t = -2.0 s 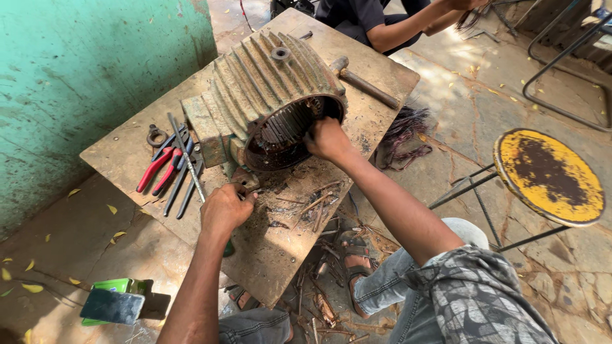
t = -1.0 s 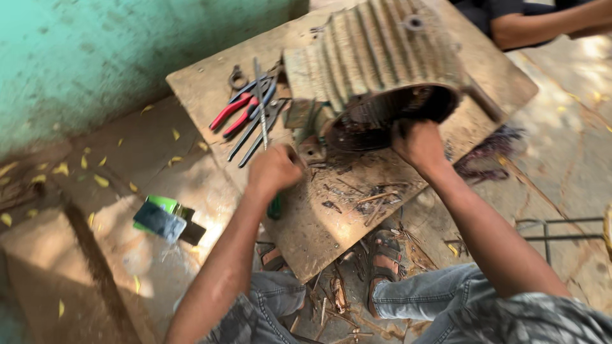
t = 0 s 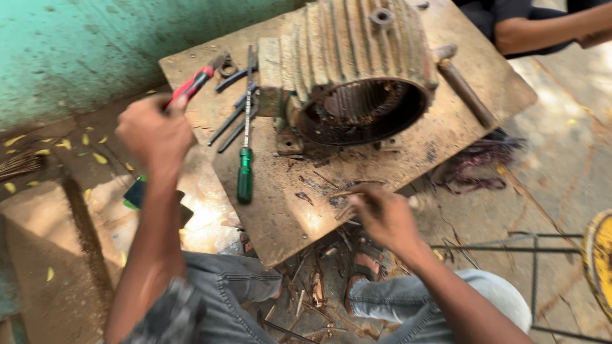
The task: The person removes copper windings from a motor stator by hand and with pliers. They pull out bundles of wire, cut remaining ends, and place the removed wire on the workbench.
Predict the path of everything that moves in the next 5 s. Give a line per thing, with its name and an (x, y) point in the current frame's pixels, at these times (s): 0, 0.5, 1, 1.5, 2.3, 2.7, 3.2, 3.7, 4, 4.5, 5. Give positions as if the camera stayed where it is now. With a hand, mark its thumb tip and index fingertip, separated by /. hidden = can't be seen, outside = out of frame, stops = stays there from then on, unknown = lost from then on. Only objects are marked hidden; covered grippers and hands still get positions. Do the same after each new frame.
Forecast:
red-handled pliers: (196, 83) (298, 237) (385, 173) (383, 155) (379, 176) (378, 153) (375, 181) (380, 157) (381, 157) (375, 183) (394, 208)
pale insulation paper strip: hidden hidden hidden hidden (425, 195) (427, 206) (430, 219) stops
pale insulation paper strip: hidden hidden hidden hidden hidden hidden hidden hidden hidden (364, 138) (428, 193)
left hand: (182, 96)/(170, 96) (254, 238)/(251, 230) (305, 89)/(287, 71) (299, 86)/(291, 69) (302, 86)/(292, 71) (302, 88)/(293, 73) (303, 83)/(295, 68) (304, 88)/(294, 72) (305, 89)/(295, 72) (305, 100)/(295, 81) (303, 91)/(294, 72)
right hand: (351, 201)/(351, 191) (310, 253)/(297, 245) (383, 202)/(371, 176) (388, 187)/(370, 164) (391, 223)/(364, 184) (398, 188)/(369, 165) (377, 217)/(373, 195) (395, 191)/(365, 169) (394, 194)/(375, 175) (374, 208)/(371, 208) (386, 247)/(377, 209)

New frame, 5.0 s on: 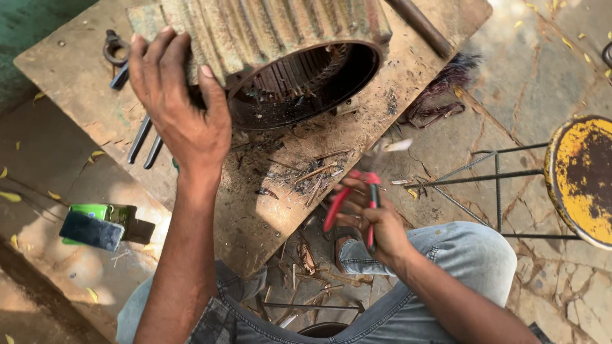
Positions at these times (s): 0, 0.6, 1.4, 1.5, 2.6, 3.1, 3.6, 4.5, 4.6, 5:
red-handled pliers: (361, 186) (327, 134) (363, 192) (380, 182) (327, 132) (299, 147) (328, 212) (324, 136) (323, 136) (321, 141)
pale insulation paper strip: (397, 146) (393, 160) stops
right hand: (361, 225)/(345, 180) (352, 164)/(331, 142) (361, 226)/(360, 204) (369, 211)/(366, 185) (347, 165)/(322, 140) (301, 178)/(291, 172) (338, 222)/(343, 204) (350, 167)/(320, 143) (346, 167)/(322, 146) (337, 172)/(328, 156)

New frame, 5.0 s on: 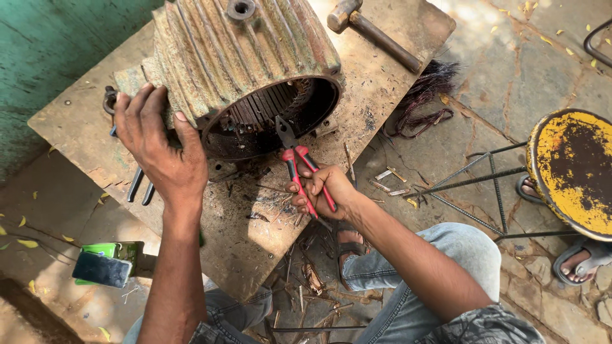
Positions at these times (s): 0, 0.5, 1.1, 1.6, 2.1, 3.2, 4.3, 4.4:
red-handled pliers: (297, 162) (324, 213) (295, 173) (297, 161) (291, 164) (298, 179) (296, 160) (294, 160)
right hand: (317, 190)/(308, 176) (333, 238)/(318, 214) (330, 208)/(282, 179) (328, 184)/(296, 168) (303, 191)/(299, 176) (330, 208)/(285, 184) (323, 182)/(288, 164) (322, 183)/(289, 164)

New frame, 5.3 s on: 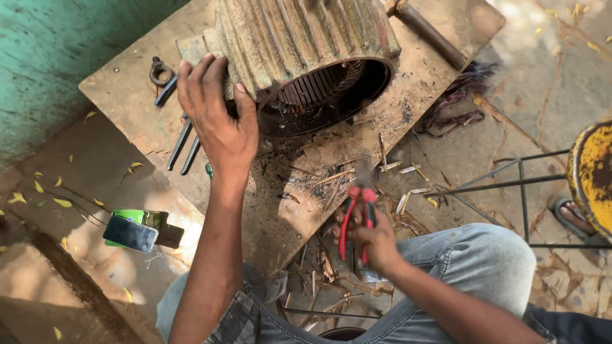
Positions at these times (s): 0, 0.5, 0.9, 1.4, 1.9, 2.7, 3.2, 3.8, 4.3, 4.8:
red-handled pliers: (361, 204) (315, 151) (321, 148) (320, 151) (322, 152) (316, 151) (321, 259) (324, 157) (324, 146) (319, 154)
left hand: (238, 85)/(223, 60) (240, 83)/(222, 58) (241, 81)/(224, 56) (242, 81)/(226, 55) (240, 82)/(225, 56) (241, 84)/(225, 59) (246, 83)/(228, 56) (244, 83)/(223, 56) (248, 81)/(230, 55) (251, 81)/(232, 55)
right hand: (355, 236)/(353, 210) (346, 177)/(300, 152) (352, 172)/(309, 151) (348, 178)/(318, 157) (350, 177)/(320, 157) (336, 182)/(326, 164) (332, 281)/(316, 254) (351, 185)/(315, 159) (347, 178)/(331, 157) (330, 183)/(326, 165)

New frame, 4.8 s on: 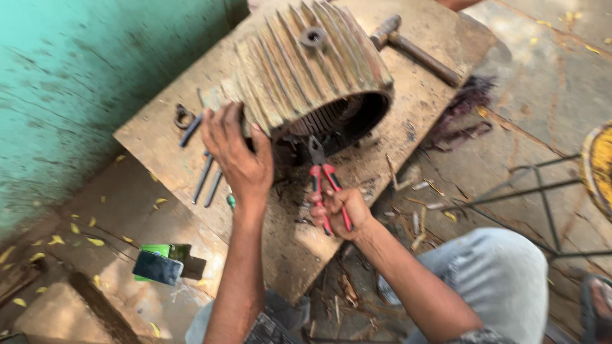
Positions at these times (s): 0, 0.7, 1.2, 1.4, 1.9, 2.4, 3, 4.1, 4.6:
red-handled pliers: (324, 179) (328, 171) (378, 224) (336, 196) (328, 175) (329, 172) (341, 221) (318, 179) (317, 174)
right hand: (336, 205)/(331, 188) (337, 199)/(327, 190) (383, 258)/(362, 216) (367, 225)/(322, 188) (357, 197)/(321, 174) (353, 195)/(328, 174) (351, 240)/(338, 218) (350, 201)/(309, 183) (344, 197)/(326, 178)

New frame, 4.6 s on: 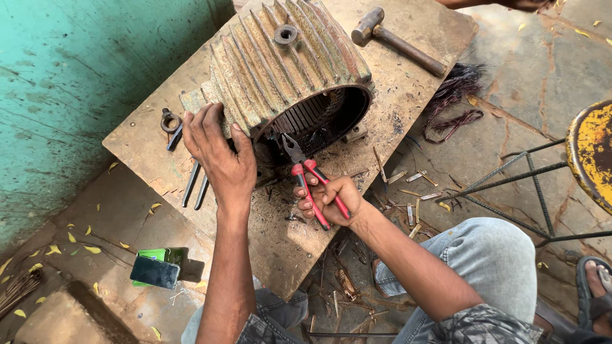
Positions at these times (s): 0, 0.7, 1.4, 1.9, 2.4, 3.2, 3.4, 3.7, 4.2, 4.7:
red-handled pliers: (306, 176) (336, 223) (304, 186) (324, 212) (310, 176) (319, 203) (355, 247) (387, 222) (309, 186) (309, 185)
right hand: (334, 197)/(316, 179) (349, 260)/(319, 219) (317, 216)/(297, 187) (334, 247)/(312, 218) (325, 216)/(319, 181) (333, 229)/(327, 211) (361, 271)/(353, 259) (384, 255)/(373, 227) (340, 208)/(299, 186) (336, 209)/(307, 188)

